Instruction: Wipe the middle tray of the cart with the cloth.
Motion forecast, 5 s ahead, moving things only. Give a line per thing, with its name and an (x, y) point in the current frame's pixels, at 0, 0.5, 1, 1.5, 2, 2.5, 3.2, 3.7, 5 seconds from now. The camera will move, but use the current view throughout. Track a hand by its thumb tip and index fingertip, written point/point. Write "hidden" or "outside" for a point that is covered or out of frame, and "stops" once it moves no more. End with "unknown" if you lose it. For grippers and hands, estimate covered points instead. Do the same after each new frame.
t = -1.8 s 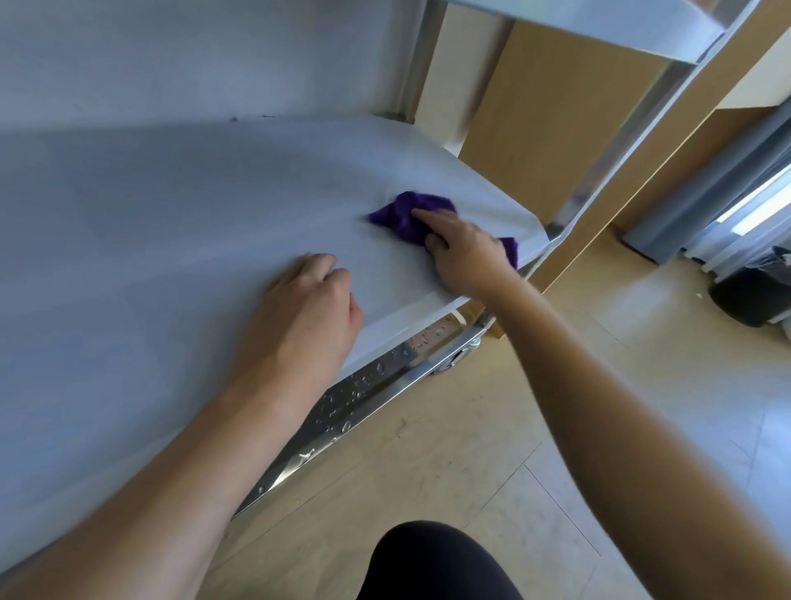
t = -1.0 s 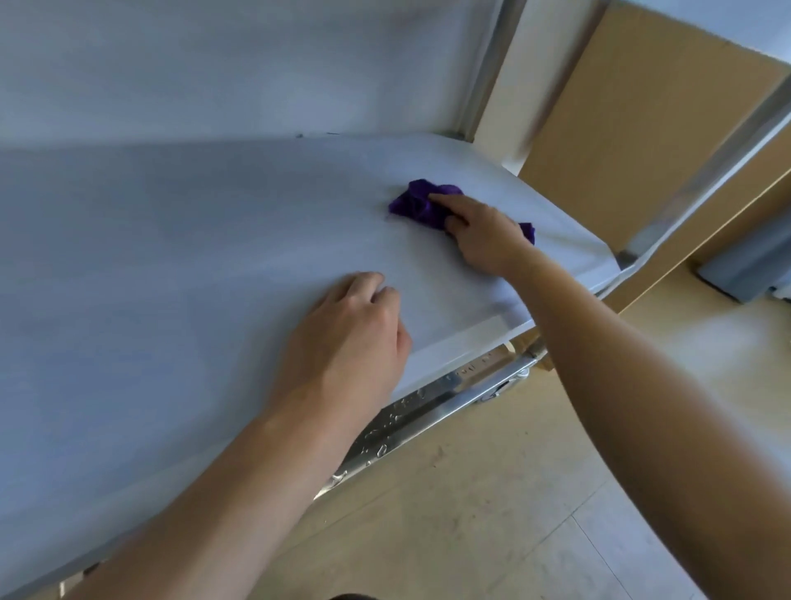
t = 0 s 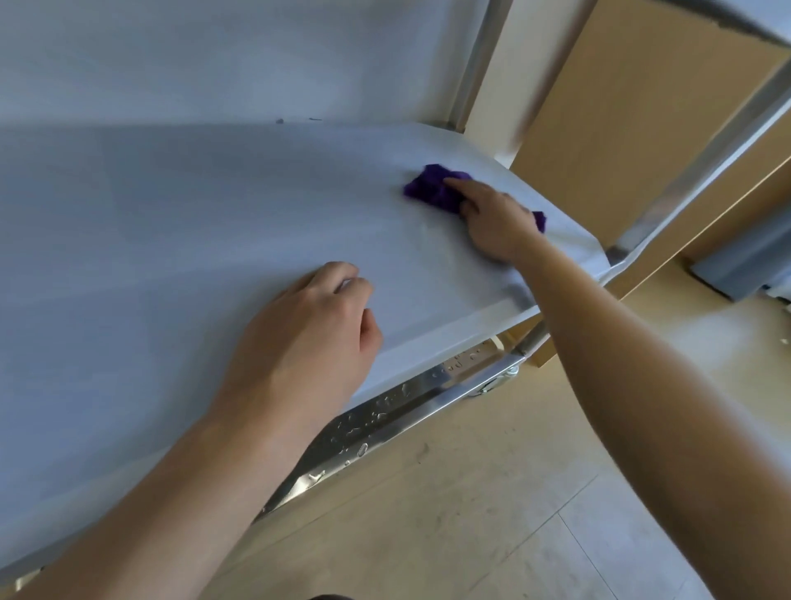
purple cloth: (455, 193) (460, 190) (367, 232) (355, 152) (328, 192) (389, 144) (412, 167) (434, 147) (397, 158)
left hand: (354, 320)/(355, 307) (361, 323)/(362, 318) (364, 321)/(359, 326) (364, 331)/(366, 329) (363, 326)/(363, 330) (366, 329)/(371, 328) (361, 329)/(367, 329) (374, 317)/(377, 331) (376, 321)/(381, 328)
right hand: (465, 200)/(448, 175) (465, 202)/(449, 177) (380, 242)/(348, 213) (364, 165)/(346, 143) (339, 198)/(313, 170) (396, 154)/(381, 134) (421, 175)/(406, 153) (436, 156)/(425, 135) (399, 165)/(383, 142)

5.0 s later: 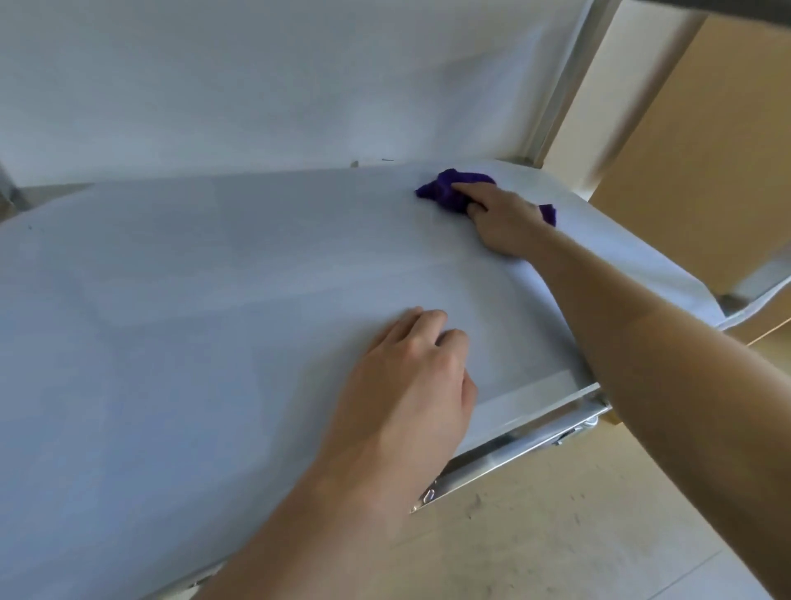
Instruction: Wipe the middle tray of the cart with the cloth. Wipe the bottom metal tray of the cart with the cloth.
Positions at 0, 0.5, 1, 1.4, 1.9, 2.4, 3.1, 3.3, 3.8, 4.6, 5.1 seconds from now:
purple cloth: (470, 194) (396, 246) (324, 258) (368, 196) (295, 196) (260, 311) (216, 364) (203, 368) outside outside outside
left hand: (442, 364)/(446, 371) (407, 345)/(400, 361) (216, 383)/(230, 358) (219, 387)/(236, 364) (222, 378)/(238, 363) (178, 352)/(169, 353) (23, 477)/(35, 473) outside outside outside/(202, 599) outside
right hand: (472, 201)/(457, 179) (405, 255)/(375, 229) (324, 275)/(295, 240) (377, 206)/(358, 180) (300, 208)/(274, 187) (275, 333)/(223, 306) (224, 387)/(164, 341) (216, 398)/(182, 327) outside/(5, 562) (192, 583)/outside outside/(204, 561)

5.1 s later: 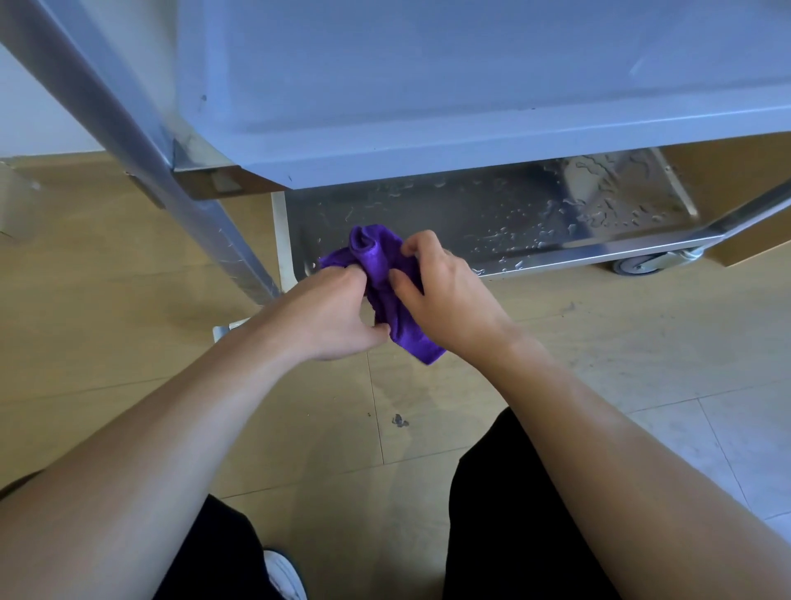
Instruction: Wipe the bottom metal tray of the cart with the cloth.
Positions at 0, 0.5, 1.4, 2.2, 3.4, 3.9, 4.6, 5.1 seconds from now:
purple cloth: (388, 285) (373, 288) (375, 282) (372, 297) (404, 266) (353, 279) (341, 250) (330, 259)
left hand: (387, 323)/(370, 309) (369, 292)/(373, 272) (344, 286)/(348, 279) (362, 328)/(365, 248) (317, 297)/(309, 292) (304, 326)/(310, 309) (298, 328)/(314, 304) (300, 336)/(312, 323)
right hand: (392, 270)/(405, 255) (376, 282)/(390, 248) (364, 306)/(382, 247) (391, 309)/(416, 299) (401, 265)/(414, 242) (343, 290)/(347, 263) (342, 249)/(334, 216) (319, 274)/(314, 242)

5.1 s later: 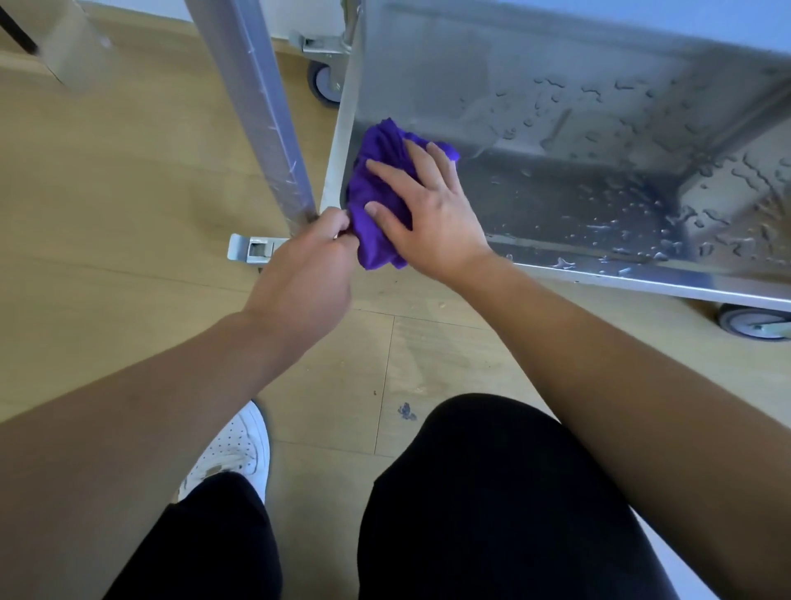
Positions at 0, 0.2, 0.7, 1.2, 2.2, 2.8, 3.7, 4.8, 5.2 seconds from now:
purple cloth: (388, 190) (422, 165) (391, 174) (462, 172) (403, 151) (453, 146) (527, 213) (611, 227) (503, 201)
left hand: (325, 271)/(344, 260) (323, 269)/(353, 234) (328, 266)/(351, 249) (327, 272)/(344, 247) (345, 247)/(352, 241) (366, 220)/(367, 213) (477, 224)/(473, 211) (494, 239)/(496, 220) (429, 248)/(415, 210)
right hand: (370, 204)/(375, 165) (415, 165)/(417, 124) (375, 180)/(384, 137) (442, 176)/(455, 141) (394, 151)/(393, 119) (453, 150)/(444, 115) (538, 232)/(528, 191) (604, 231)/(620, 194) (493, 208)/(497, 177)

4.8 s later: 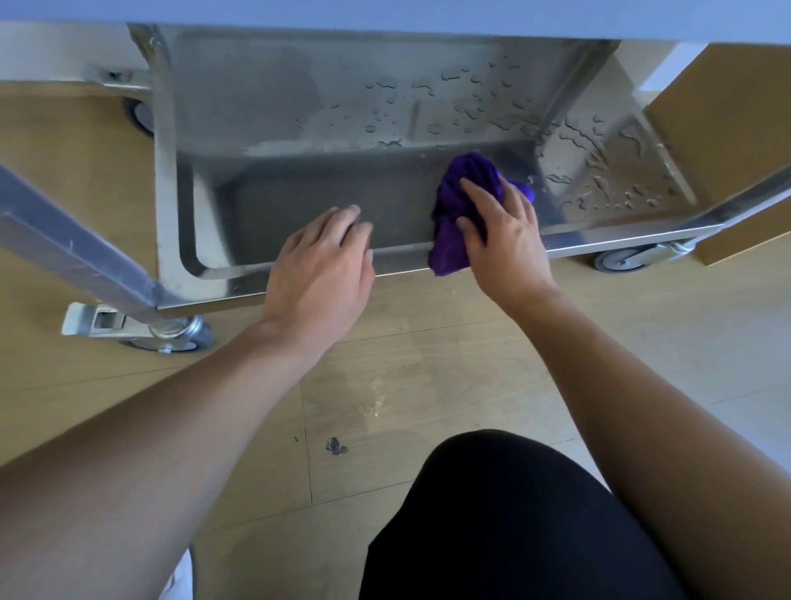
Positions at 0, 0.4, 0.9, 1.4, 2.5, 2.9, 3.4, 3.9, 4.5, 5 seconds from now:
purple cloth: (468, 209) (361, 209) (317, 217) (469, 220) (599, 206) (655, 199) (516, 170) (626, 191) (520, 166) (664, 193)
left hand: (361, 250)/(360, 229) (294, 277)/(270, 240) (288, 271)/(268, 266) (421, 254)/(424, 244) (486, 247)/(497, 230) (491, 249)/(502, 232) (496, 246)/(508, 233) (502, 254)/(513, 237) (507, 263)/(516, 247) (507, 268)/(519, 252)
right hand: (463, 215)/(468, 176) (352, 218)/(349, 186) (332, 224)/(305, 192) (482, 230)/(468, 194) (589, 211)/(596, 187) (655, 198)/(666, 172) (509, 171)/(507, 140) (630, 190)/(631, 160) (525, 169)/(518, 138) (669, 190)/(668, 162)

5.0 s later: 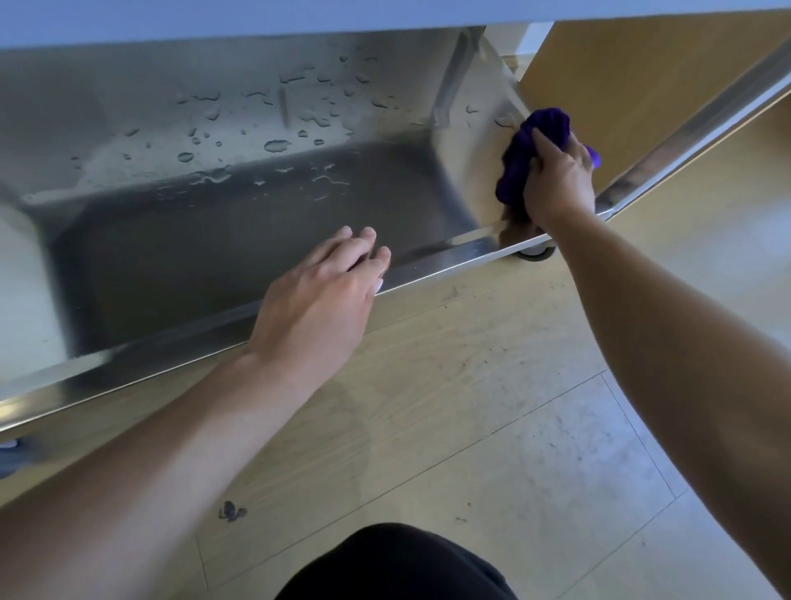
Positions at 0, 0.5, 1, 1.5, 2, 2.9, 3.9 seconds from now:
purple cloth: (536, 161) (432, 138) (419, 140) (329, 195) (394, 205) (292, 189) (95, 199)
left hand: (369, 276)/(382, 254) (369, 280)/(380, 257) (368, 279)/(384, 253) (258, 272)/(262, 265) (256, 273)/(264, 264) (158, 265)/(172, 259) (99, 228)/(76, 171)
right hand: (539, 157)/(535, 127) (440, 142)/(427, 107) (421, 144)/(408, 109) (335, 202)/(317, 159) (394, 210)/(383, 172) (299, 197)/(276, 153) (240, 230)/(236, 183)

